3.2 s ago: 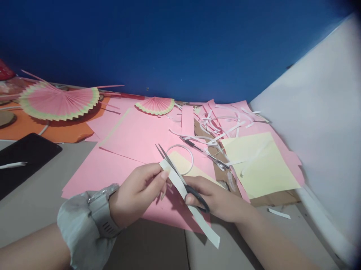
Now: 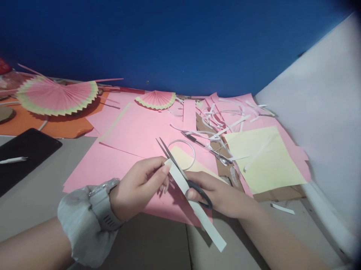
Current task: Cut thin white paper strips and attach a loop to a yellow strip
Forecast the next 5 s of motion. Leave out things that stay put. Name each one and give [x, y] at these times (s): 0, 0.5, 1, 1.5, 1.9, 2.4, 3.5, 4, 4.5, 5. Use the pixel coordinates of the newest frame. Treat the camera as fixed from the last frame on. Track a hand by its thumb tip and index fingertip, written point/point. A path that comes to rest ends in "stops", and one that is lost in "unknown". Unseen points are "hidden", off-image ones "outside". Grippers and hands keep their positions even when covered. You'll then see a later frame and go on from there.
black-handled scissors: [183, 173] [183, 172] [218, 146] [241, 146] [253, 142] [257, 133] [210, 164] [212, 171] [208, 176] [237, 172]
white and yellow paper strip: [193, 202] [192, 198] [190, 194] [194, 201] [189, 204] [180, 177] [180, 173] [181, 172] [168, 158] [166, 156]
thin paper offcut: hidden hidden [197, 166] [210, 161] [219, 164] [190, 151] [161, 132] stops
left hand: [172, 164]/[169, 184] [171, 164]/[168, 184] [169, 162]/[166, 183] [175, 173]/[182, 182] [174, 169]/[169, 184] [149, 148]/[154, 161] [149, 146]/[157, 154] [175, 169]/[179, 174] [165, 155]/[171, 158] [162, 152]/[167, 159]
right hand: [183, 192]/[184, 193] [183, 189]/[183, 191] [200, 163]/[193, 158] [226, 167]/[202, 160] [247, 161]/[216, 162] [253, 133]/[234, 147] [187, 183]/[193, 176] [186, 189]/[193, 177] [187, 188]/[190, 181] [194, 182]/[202, 173]

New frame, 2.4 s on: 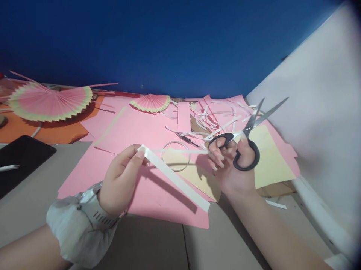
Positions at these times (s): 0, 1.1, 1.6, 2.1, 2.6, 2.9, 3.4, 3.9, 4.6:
black-handled scissors: [245, 133] [203, 164] [205, 171] [201, 176] [227, 170] [229, 169] [225, 166] [214, 169] [203, 176]
white and yellow paper strip: [174, 178] [174, 173] [176, 173] [163, 159] [161, 157] [160, 157] [158, 156] [161, 153] [166, 148]
thin paper offcut: [183, 151] [155, 134] [145, 144] stops
left hand: [143, 150]/[148, 163] [143, 148]/[151, 156] [169, 169]/[173, 174] [159, 156]/[166, 160] [156, 153]/[162, 160] [154, 153]/[161, 159] [151, 152]/[156, 160] [165, 166]/[175, 174] [172, 182]/[169, 194]
right hand: [241, 133]/[224, 146] [182, 183]/[188, 176] [181, 189]/[187, 177] [181, 188]/[184, 181] [188, 182]/[196, 173] [187, 181]/[196, 173] [187, 179]/[194, 171] [185, 178]/[192, 173] [180, 181]/[185, 174]

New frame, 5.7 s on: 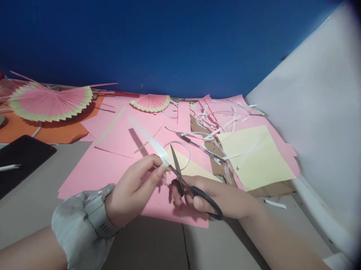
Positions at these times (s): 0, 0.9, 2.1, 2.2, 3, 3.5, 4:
white and yellow paper strip: [151, 141] [150, 136] [148, 135] [148, 136] [145, 137] [143, 135] [142, 134]
left hand: [165, 165]/[166, 176] [166, 172]/[170, 182] [170, 173]/[171, 187] [170, 173]/[172, 187] [169, 174]/[171, 191] [168, 173]/[169, 190] [167, 172]/[169, 188]
right hand: [191, 202]/[179, 202] [185, 202]/[182, 198] [178, 206]/[176, 195] [179, 206]/[175, 193] [180, 212]/[183, 200] [179, 205]/[177, 196] [176, 203]/[181, 197]

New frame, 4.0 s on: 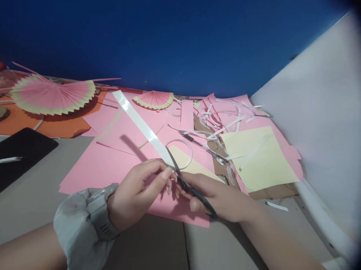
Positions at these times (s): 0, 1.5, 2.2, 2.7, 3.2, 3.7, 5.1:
white and yellow paper strip: [146, 130] [141, 123] [141, 124] [140, 124] [140, 124] [140, 125] [141, 129]
left hand: [171, 171]/[172, 187] [168, 165]/[171, 180] [167, 164]/[170, 181] [167, 164]/[170, 180] [167, 164]/[170, 180] [155, 156]/[158, 168] [159, 158]/[161, 172]
right hand: [179, 202]/[183, 197] [176, 197]/[184, 195] [177, 196]/[189, 196] [177, 196]/[191, 197] [177, 196]/[191, 196] [176, 197]/[192, 197] [176, 199]/[188, 197]

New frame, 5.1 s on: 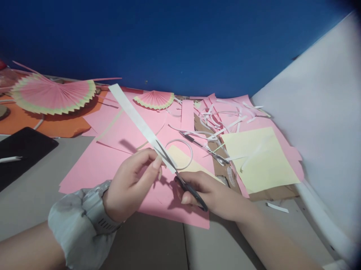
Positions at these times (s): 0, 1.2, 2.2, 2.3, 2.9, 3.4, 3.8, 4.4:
white and yellow paper strip: [142, 128] [144, 129] [142, 126] [141, 123] [146, 131] [146, 132] [146, 131] [150, 135]

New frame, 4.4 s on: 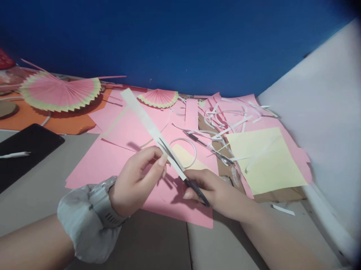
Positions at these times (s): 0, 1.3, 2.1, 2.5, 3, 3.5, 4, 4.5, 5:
white and yellow paper strip: [153, 133] [153, 135] [155, 137] [157, 138] [157, 139] [158, 139] [156, 140] [163, 148] [163, 147]
right hand: [178, 192]/[193, 195] [178, 192]/[193, 196] [178, 191]/[189, 196] [178, 192]/[189, 195] [178, 191]/[185, 194] [178, 190]/[182, 194] [178, 192]/[186, 195] stops

